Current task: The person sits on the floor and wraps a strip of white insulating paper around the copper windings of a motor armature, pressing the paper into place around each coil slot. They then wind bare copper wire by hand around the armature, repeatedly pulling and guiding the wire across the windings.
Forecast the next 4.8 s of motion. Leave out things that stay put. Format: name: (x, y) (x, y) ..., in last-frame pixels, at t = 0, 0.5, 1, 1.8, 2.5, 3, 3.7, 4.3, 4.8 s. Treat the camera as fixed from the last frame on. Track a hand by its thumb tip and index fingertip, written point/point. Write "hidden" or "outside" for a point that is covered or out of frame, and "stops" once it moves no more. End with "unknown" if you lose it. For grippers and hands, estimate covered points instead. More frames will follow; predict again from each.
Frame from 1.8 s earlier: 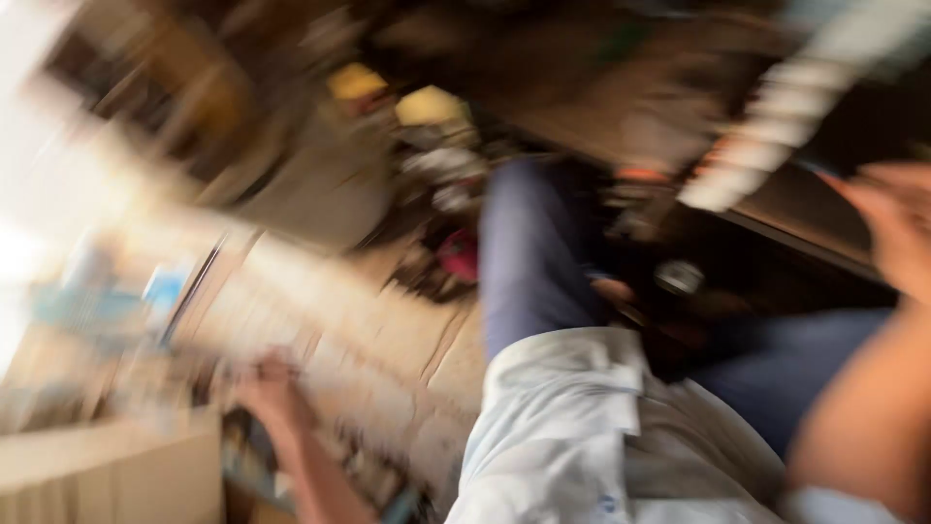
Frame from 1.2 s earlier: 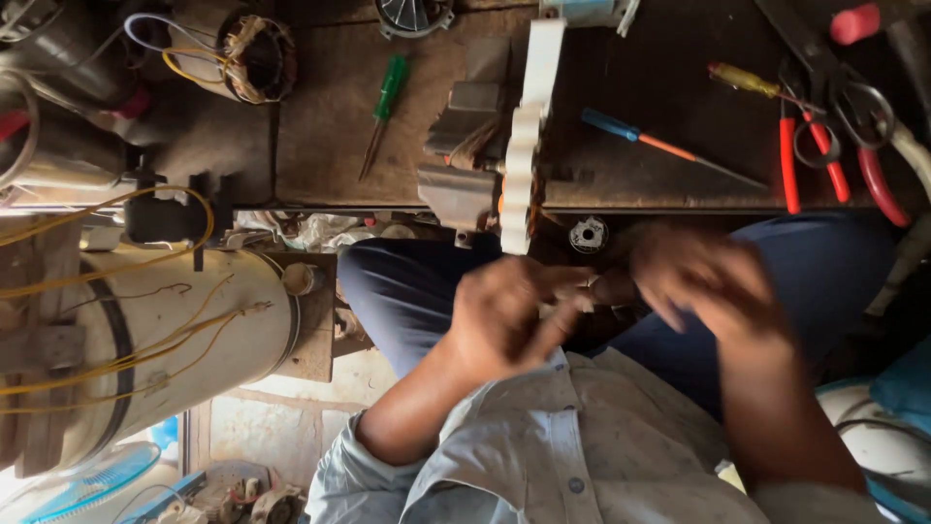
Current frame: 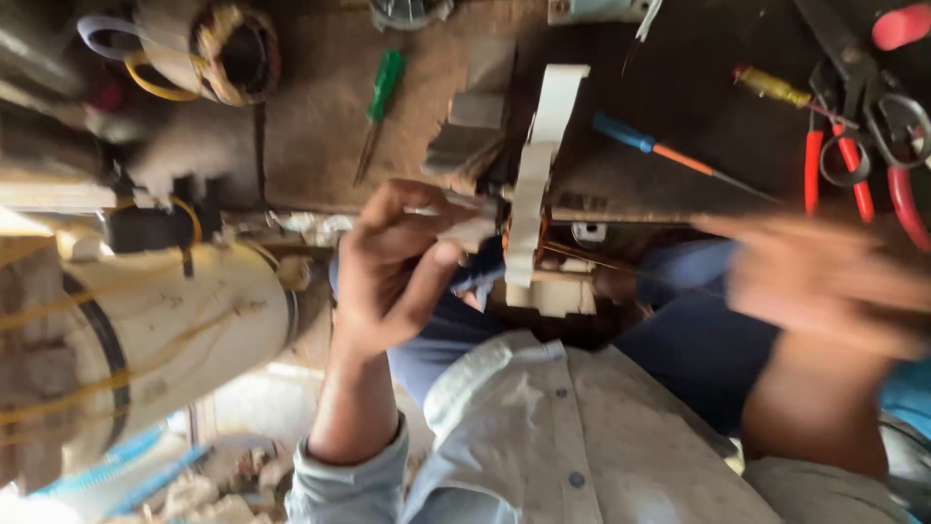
thin copper winding wire: (596, 259) (592, 261) (586, 261) (565, 277) (564, 260) (563, 257) (646, 315) (553, 279) (547, 284)
left hand: (483, 253)/(492, 213) (469, 255)/(478, 229) (469, 241)/(474, 226) (594, 316)/(587, 277) (476, 242)/(473, 225) (468, 235)/(473, 219) (621, 389)/(645, 333) (579, 362)/(591, 325) (567, 373)/(588, 346)
right hand: (685, 292)/(658, 282) (645, 288)/(633, 273) (670, 291)/(645, 273) (650, 329)/(633, 303) (635, 244)/(612, 232) (652, 279)/(637, 262) (714, 323)/(701, 311) (654, 335)/(626, 330) (665, 341)/(644, 329)

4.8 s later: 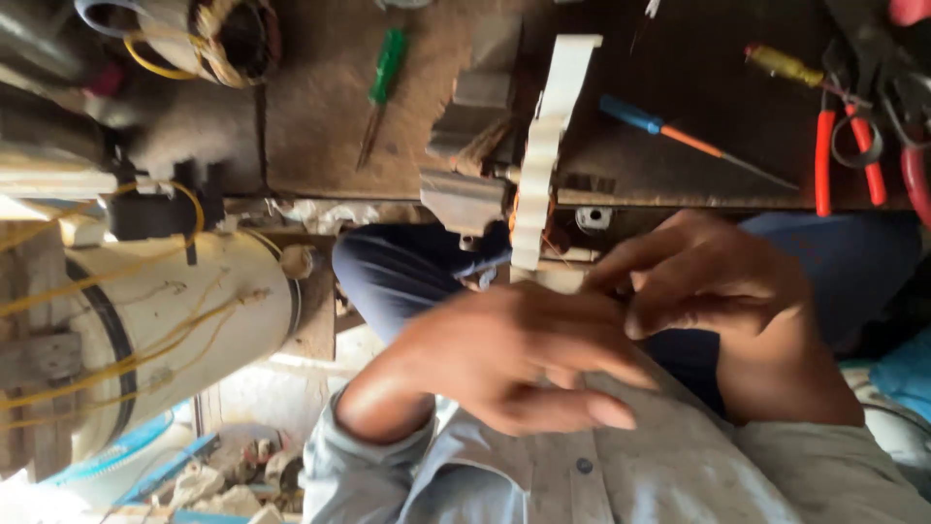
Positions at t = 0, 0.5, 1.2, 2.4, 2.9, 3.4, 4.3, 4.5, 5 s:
thin copper winding wire: (564, 258) (572, 253) (568, 201) hidden hidden hidden (556, 238) (578, 206) (645, 183)
left hand: (586, 339)/(606, 314) (611, 369)/(624, 323) (505, 221)/(507, 199) outside unknown
right hand: (677, 311)/(656, 301) (680, 296)/(661, 289) (610, 234)/(614, 212) unknown

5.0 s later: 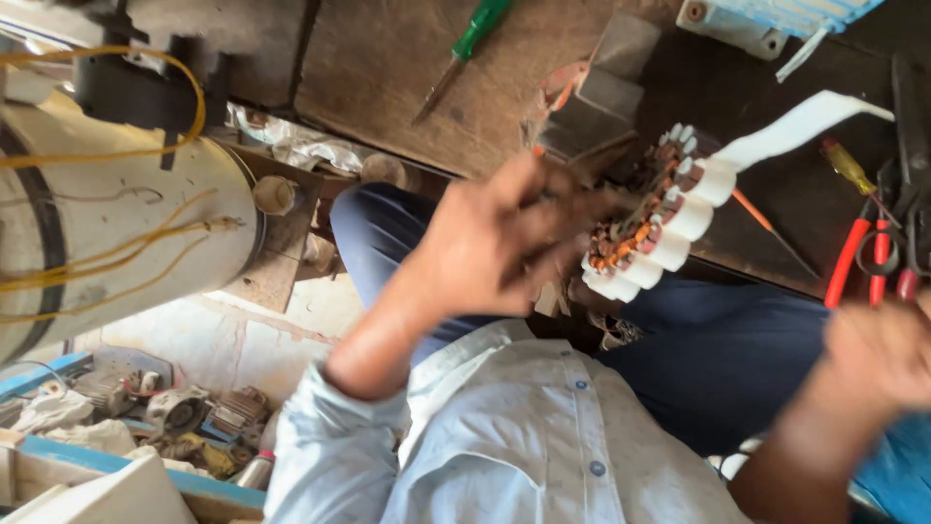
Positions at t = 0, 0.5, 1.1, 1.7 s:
thin copper winding wire: (698, 256) (688, 255) (672, 252) (707, 295)
left hand: (581, 265)/(610, 226) (590, 268)/(589, 258) (614, 240)/(618, 223) (610, 263)/(606, 244)
right hand: (890, 320)/(862, 319) (737, 327)/(706, 323) (738, 330)/(712, 304) (840, 388)/(814, 348)

